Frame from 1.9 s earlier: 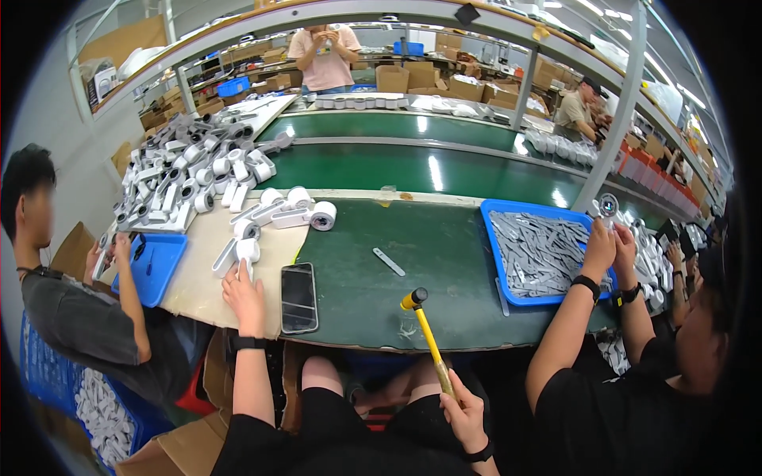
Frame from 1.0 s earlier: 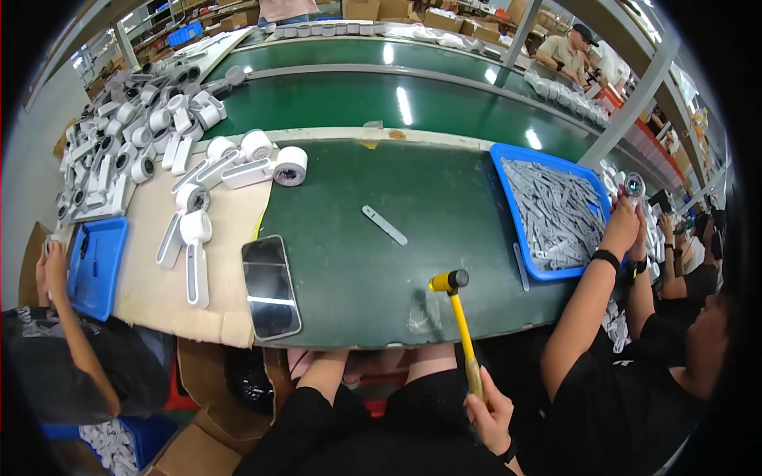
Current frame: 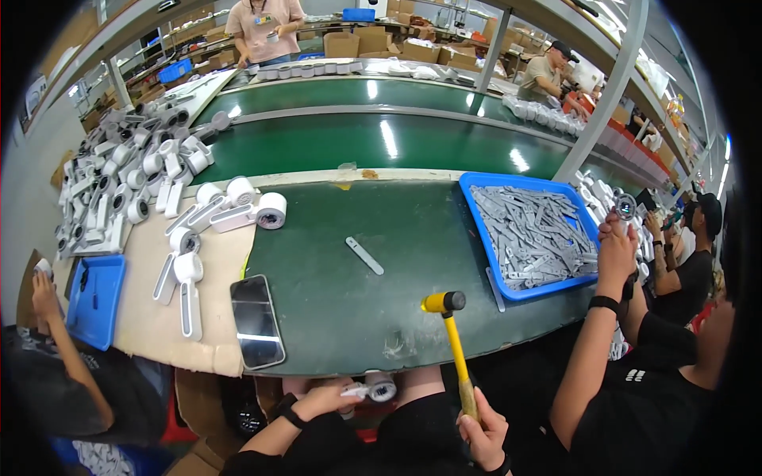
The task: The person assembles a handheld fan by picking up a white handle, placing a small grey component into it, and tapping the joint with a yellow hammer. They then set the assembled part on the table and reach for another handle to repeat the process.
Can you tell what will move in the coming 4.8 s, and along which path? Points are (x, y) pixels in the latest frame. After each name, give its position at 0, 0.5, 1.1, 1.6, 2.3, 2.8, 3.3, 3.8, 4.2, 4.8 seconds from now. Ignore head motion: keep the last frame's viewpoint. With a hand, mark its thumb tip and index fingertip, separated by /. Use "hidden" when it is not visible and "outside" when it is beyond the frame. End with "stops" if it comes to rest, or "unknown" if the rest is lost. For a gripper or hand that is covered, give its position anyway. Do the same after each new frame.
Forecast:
yellow hammer: (458, 353) (458, 355) (440, 355) (453, 354) (452, 351) (459, 354) (444, 360) (439, 359) (432, 361) (417, 344)
white handheld fan: (367, 389) (352, 340) (334, 308) (323, 270) (357, 304) (357, 304) (361, 301) stops
grey plastic strip: (364, 256) (364, 256) (364, 256) (364, 256) (364, 256) (348, 237) (345, 316) stops
left hand: (353, 398)/(347, 387) (350, 360)/(335, 347) (339, 312)/(330, 297) (324, 302)/(315, 268) (341, 265)/(319, 269) (344, 249)/(340, 244) (338, 317)/(339, 295) (344, 314)/(345, 292) stops
right hand: (458, 415)/(469, 383) (463, 423)/(472, 389) (452, 419)/(462, 388) (461, 418)/(470, 386) (456, 413)/(463, 382) (464, 416)/(472, 386) (457, 422)/(464, 390) (451, 423)/(459, 389) (447, 424)/(453, 392) (441, 399)/(445, 367)

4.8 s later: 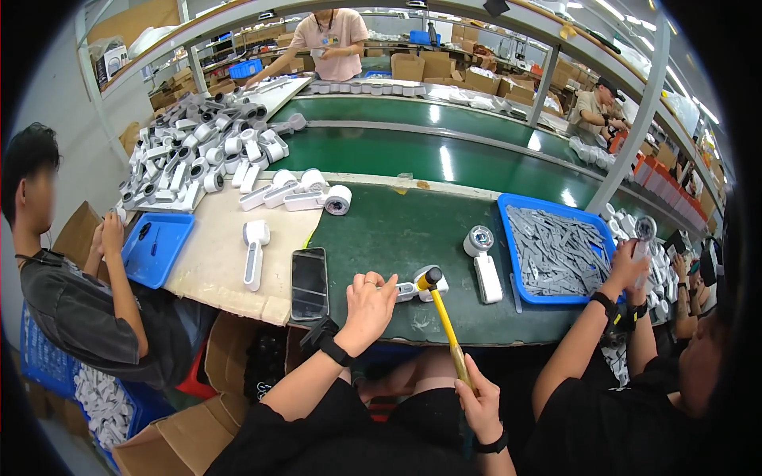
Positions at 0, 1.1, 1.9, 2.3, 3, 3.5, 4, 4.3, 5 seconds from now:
yellow hammer: (449, 330) (438, 321) (426, 331) (422, 331) (410, 334) (441, 324) (453, 320) (460, 323) (519, 343)
white handheld fan: (410, 288) (411, 286) (417, 287) (419, 287) (419, 288) (415, 291) (417, 290) (406, 289) (382, 275)
left hand: (394, 294)/(397, 277) (396, 291)/(393, 276) (398, 304)/(393, 287) (390, 306)/(380, 296) (391, 309)/(379, 298) (392, 310)/(383, 299) (391, 310)/(381, 299) (384, 297)/(386, 293) (503, 334)/(506, 318)
right hand: (458, 384)/(468, 354) (457, 375)/(462, 345) (451, 381)/(455, 352) (448, 385)/(450, 355) (444, 389)/(442, 358) (459, 382)/(462, 352) (466, 374)/(473, 345) (471, 381)/(481, 352) (504, 406)/(520, 380)

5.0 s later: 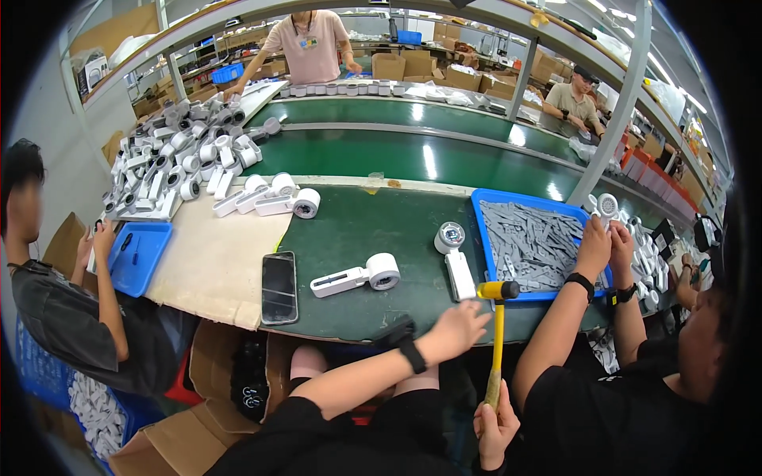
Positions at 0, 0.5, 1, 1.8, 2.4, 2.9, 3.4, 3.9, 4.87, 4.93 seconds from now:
yellow hammer: (498, 344) (512, 352) (497, 346) (456, 339) (443, 339) (415, 319) (418, 326) stops
grey plastic strip: (491, 294) (470, 313) (450, 324) (353, 275) (351, 274) (355, 270) (345, 261) (349, 265) (355, 274) (354, 274)
left hand: (482, 335)/(485, 318) (455, 350)/(461, 336) (443, 331)/(441, 322) (352, 284)/(352, 268) (352, 280)/(348, 264) (351, 276)/(355, 266) (341, 267)/(341, 263) (346, 272)/(349, 263) (351, 281)/(354, 263) (352, 280)/(354, 263)
right hand: (485, 408)/(500, 381) (495, 412)/(511, 386) (483, 410)/(499, 383) (456, 403)/(468, 374) (447, 404)/(459, 374) (428, 383)/(436, 352) (429, 392)/(438, 362) stops

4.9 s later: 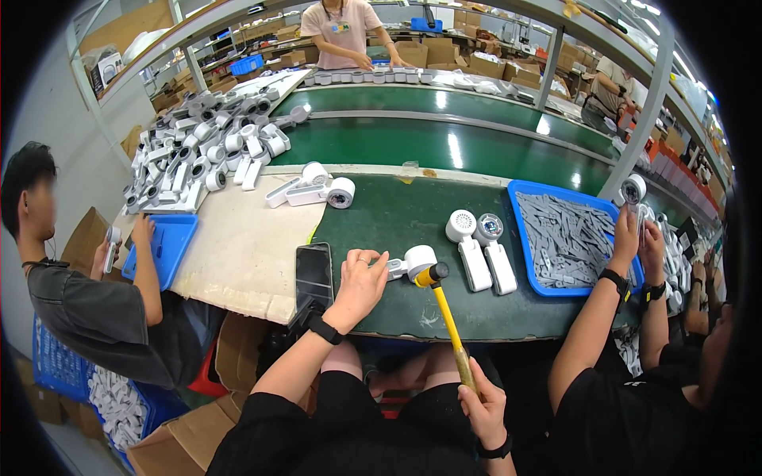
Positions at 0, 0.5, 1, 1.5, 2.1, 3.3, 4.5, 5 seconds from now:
yellow hammer: (451, 325) (419, 305) (423, 301) (435, 298) (420, 310) (432, 307) (463, 303) (498, 288)
white handheld fan: (399, 268) (400, 270) (404, 271) (407, 269) (405, 273) (404, 276) (377, 253) (242, 256)
grey plastic strip: (389, 267) (387, 272) (386, 275) (390, 274) (386, 282) (384, 285) (367, 259) (237, 270)
left hand: (385, 273)/(388, 255) (383, 271)/(383, 257) (388, 283)/(382, 269) (389, 286)/(382, 272) (386, 294)/(351, 261) (388, 296)/(357, 265) (356, 267)/(362, 244) (311, 258)/(300, 240)
right hand: (461, 390)/(470, 358) (438, 358)/(443, 328) (448, 352)/(451, 322) (454, 361)/(455, 330) (451, 366)/(450, 334) (460, 366)/(461, 336) (473, 360)/(481, 332) (502, 345)/(513, 320)

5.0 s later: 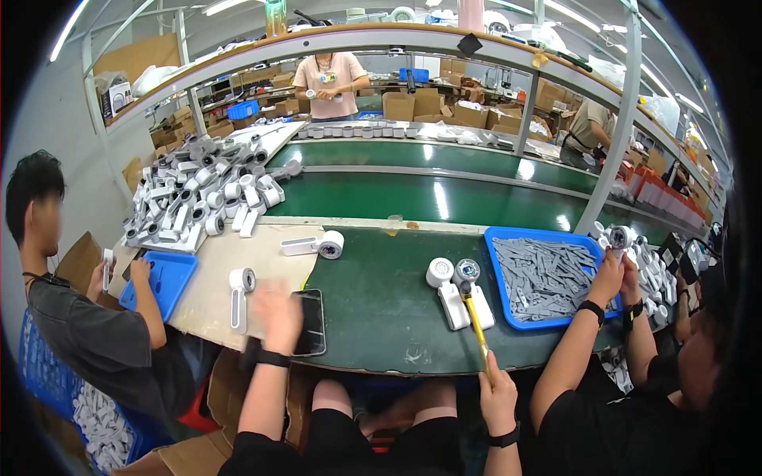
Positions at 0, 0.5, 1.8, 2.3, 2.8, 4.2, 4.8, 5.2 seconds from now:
yellow hammer: (476, 325) (449, 347) (427, 351) (421, 351) (405, 373) (455, 351) (421, 358) (404, 373)
white handheld fan: (448, 293) (417, 299) (410, 323) (407, 324) (411, 323) (398, 330) (396, 330) (401, 327)
left hand: (302, 302)/(292, 285) (403, 321)/(394, 300) (389, 343)/(380, 334) (390, 345)/(381, 336) (390, 345)/(379, 336) (371, 335)/(385, 335) (385, 349)/(376, 341) (384, 348)/(375, 340)
right hand: (483, 377)/(492, 352) (460, 394)/(469, 369) (451, 409)/(453, 381) (449, 409)/(450, 380) (440, 416)/(437, 388) (472, 408)/(478, 379) (455, 412)/(454, 384) (445, 419)/(443, 392)

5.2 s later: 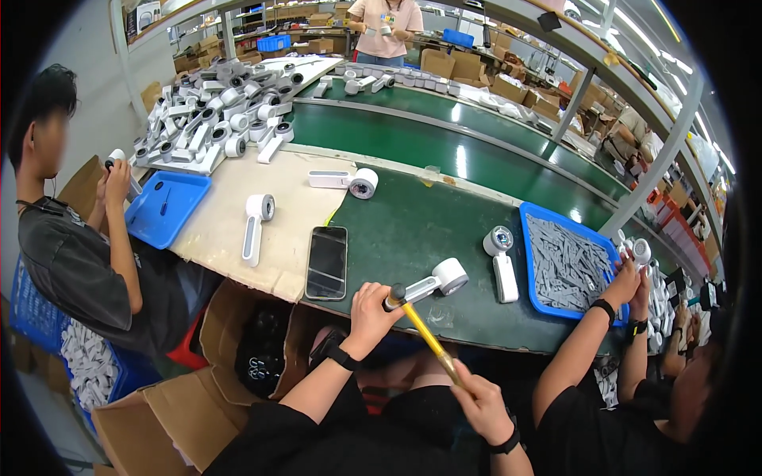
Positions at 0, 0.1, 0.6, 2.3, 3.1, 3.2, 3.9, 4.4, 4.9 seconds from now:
yellow hammer: (426, 334) (426, 333) (451, 322) (521, 337) (460, 315) (479, 308) (444, 327) (448, 315) (459, 318)
white handheld fan: (431, 284) (430, 285) (425, 287) (278, 213) stops
white handheld fan: hidden hidden hidden (475, 256) (431, 276) (430, 276) (434, 282) stops
left hand: (406, 304)/(398, 293) (406, 305)/(397, 294) (406, 305)/(398, 296) (483, 312)/(487, 287) (411, 298)/(406, 284) (410, 297)/(404, 285) (410, 302)/(402, 292) stops
right hand: (459, 390)/(462, 361) (456, 392)/(458, 362) (473, 381)/(481, 352) (506, 396)/(522, 371) (472, 379)/(483, 350) (480, 375)/(493, 345) (467, 381)/(472, 352) (464, 381)/(469, 350) (470, 383)/(476, 353)

